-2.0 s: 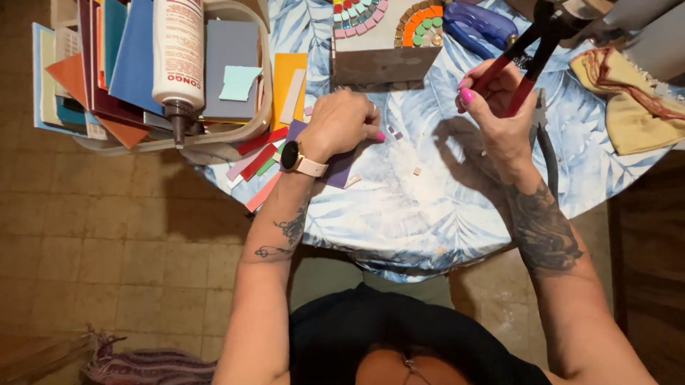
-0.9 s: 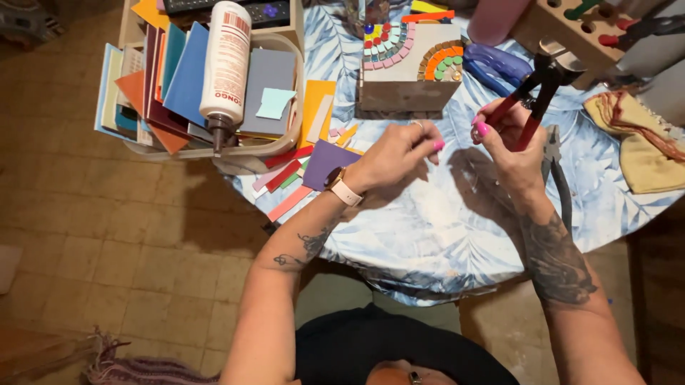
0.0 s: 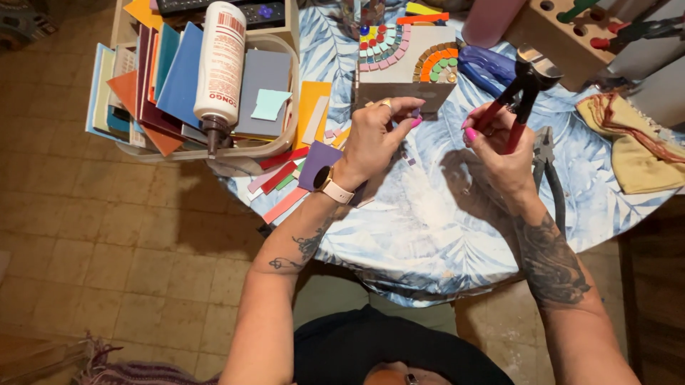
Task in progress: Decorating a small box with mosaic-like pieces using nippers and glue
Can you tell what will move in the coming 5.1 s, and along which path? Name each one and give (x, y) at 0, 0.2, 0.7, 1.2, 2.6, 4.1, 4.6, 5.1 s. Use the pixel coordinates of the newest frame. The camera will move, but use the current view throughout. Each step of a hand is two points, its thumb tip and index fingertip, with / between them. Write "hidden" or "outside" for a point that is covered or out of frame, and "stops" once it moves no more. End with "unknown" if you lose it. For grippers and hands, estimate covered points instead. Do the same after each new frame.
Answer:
red-handled tile nippers: (519, 94) (512, 97) (522, 91) (658, 140) (594, 135) stops
handful of small cut tile pieces: (408, 157) (408, 157) (408, 157) (408, 157) (408, 157) (384, 166) (376, 181) (367, 197)
left hand: (417, 120)/(421, 103) (417, 120)/(422, 104) (401, 155)/(405, 154) (454, 158)/(455, 150) (386, 152)/(387, 157) (393, 146)/(393, 160) (401, 181)/(419, 194) (342, 170)/(362, 184)
right hand: (465, 131)/(473, 115) (463, 133)/(473, 115) (469, 126)/(473, 116) (596, 135)/(603, 122) (420, 153)/(427, 156) (464, 143)/(449, 144) (390, 229)/(390, 216) (500, 136)/(525, 132)

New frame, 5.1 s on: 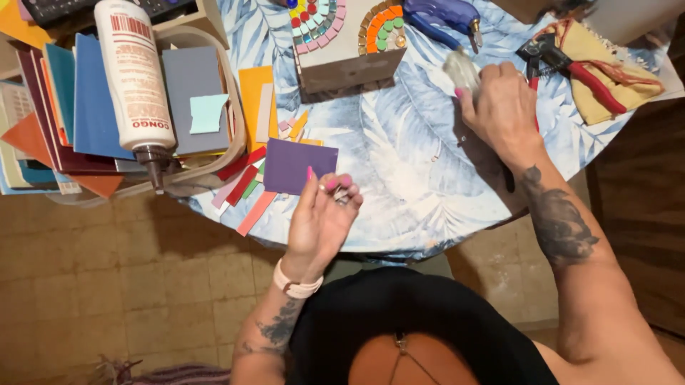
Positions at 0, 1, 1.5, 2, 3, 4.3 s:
red-handled tile nippers: (555, 66) (555, 66) (555, 66) (563, 60) (403, 80) (403, 80)
black-handled pliers: (506, 171) (485, 57) (433, 5) (447, 46) stops
clear-handled glass cutter: (462, 77) (422, 61) stops
yellow cloth with red trim: (608, 75) (608, 75) (608, 75) (608, 75) (561, 36) (483, 79)
large purple tile sheet: (298, 167) (298, 167) (298, 167) (298, 167) (306, 164) (313, 162)
left hand: (308, 173)/(332, 183) (286, 204)/(291, 221) (281, 194)/(291, 212) (279, 190)/(287, 214) (303, 202)/(283, 171) (298, 176)/(297, 170)
right hand: (464, 91)/(488, 81) (482, 65)/(497, 62) (440, 8)/outside (536, 93)/(548, 107) (575, 56)/(578, 41) (506, 89)/(501, 77)

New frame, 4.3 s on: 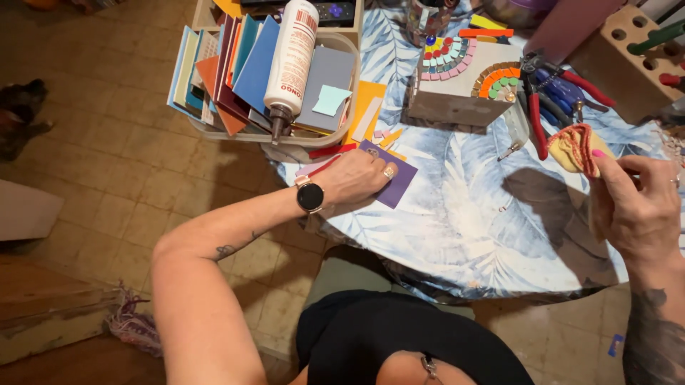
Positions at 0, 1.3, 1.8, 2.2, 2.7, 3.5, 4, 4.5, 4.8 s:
yellow cloth with red trim: (580, 152) (463, 246) (447, 228) (441, 187) (465, 217) (499, 218) (604, 211) (488, 242) (555, 215)
large purple tile sheet: (390, 176) (398, 154) (404, 138) (406, 132) (407, 133) (418, 138) (426, 144) (436, 148) (433, 152)
left hand: (379, 180)/(380, 174) (399, 192)/(387, 123) (408, 172)/(378, 133) (407, 168)/(381, 126) (411, 167)/(379, 129) (421, 170)/(389, 135) (428, 177)/(396, 140) (433, 185)/(397, 144) (424, 191)/(392, 146)
right hand: (600, 168)/(598, 155) (471, 249)/(476, 265) (414, 214)/(409, 193) (434, 177)/(429, 140) (465, 186)/(485, 156) (494, 211)/(490, 172) (584, 221)/(559, 187) (464, 247)/(432, 252) (524, 229)/(506, 208)

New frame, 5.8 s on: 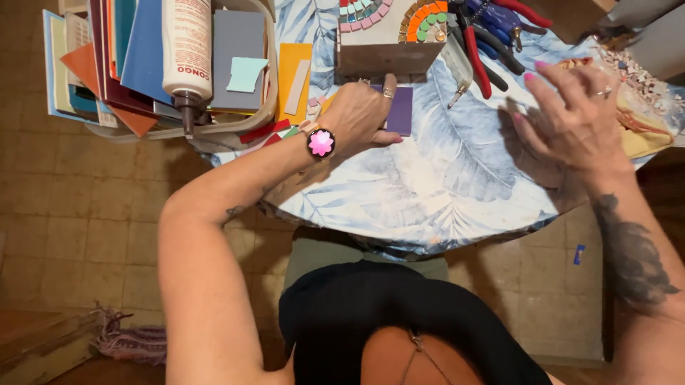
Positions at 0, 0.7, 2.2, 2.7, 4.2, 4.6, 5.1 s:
large purple tile sheet: (394, 111) (376, 88) stops
handful of small cut tile pieces: hidden (368, 123) (361, 38) (372, 56) hidden hidden hidden
small purple mosaic square: hidden hidden outside hidden hidden (381, 35) (383, 36)
left hand: (403, 142)/(390, 76) (310, 70)/(390, 79) outside (311, 7)/(389, 1) (343, 25)/(347, 45) (328, 23)/(335, 41) (328, 24)/(335, 41)
right hand: (514, 110)/(531, 80) (381, 120)/(369, 103) (412, 1)/outside (384, 23)/(378, 13) (406, 16)/(415, 11) (381, 36)/(394, 30) (382, 37)/(393, 27)

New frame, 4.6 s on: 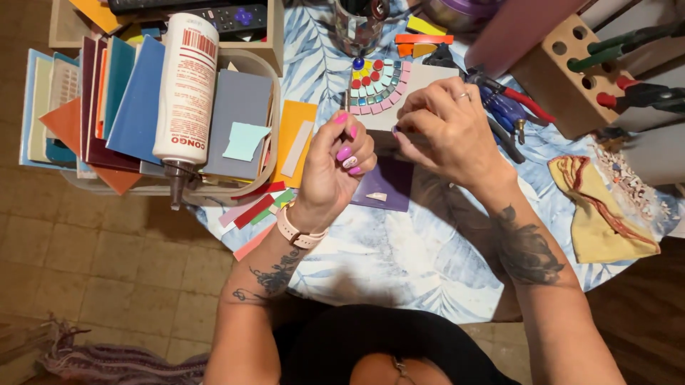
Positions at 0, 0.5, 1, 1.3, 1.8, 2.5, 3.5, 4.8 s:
left hand: (344, 119)/(349, 138) (344, 119)/(349, 137) (348, 123)/(353, 140) (349, 124)/(353, 142) (349, 123)/(353, 141) (302, 111)/(384, 95) (392, 140)/(409, 131) (391, 140)/(406, 133)
right hand: (395, 130)/(408, 127) (395, 128)/(408, 123) (399, 129)/(411, 122) (394, 129)/(408, 123) (396, 130)/(411, 123) (379, 148)/(377, 125) (406, 139)/(401, 136) (413, 139)/(406, 133)

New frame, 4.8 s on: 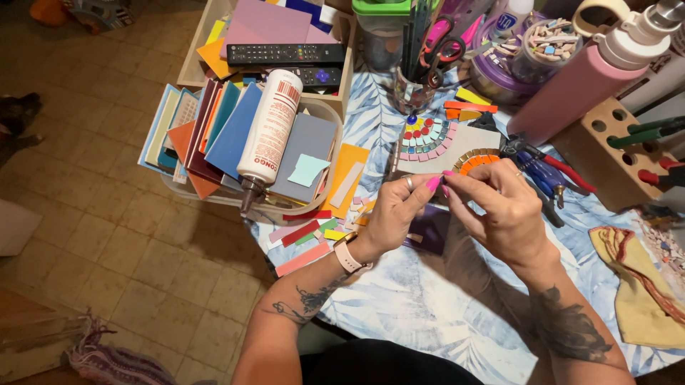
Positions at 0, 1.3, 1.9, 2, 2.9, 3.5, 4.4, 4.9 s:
small purple mosaic square: (441, 180) (451, 170) (451, 170) (451, 171) (453, 172) (451, 172) (452, 170) hidden
left hand: (434, 184)/(447, 180) (438, 199)/(437, 175) (440, 201)/(441, 173) (441, 201)/(442, 173) (441, 202)/(443, 173) (441, 203)/(443, 175) (443, 201)/(449, 173) (362, 155)/(437, 145)
right hand: (453, 185)/(448, 179) (460, 170)/(456, 165) (462, 170)/(461, 167) (463, 171)/(460, 168) (464, 171)/(462, 168) (465, 174)/(464, 171) (475, 159)/(469, 158) (442, 188)/(440, 177)

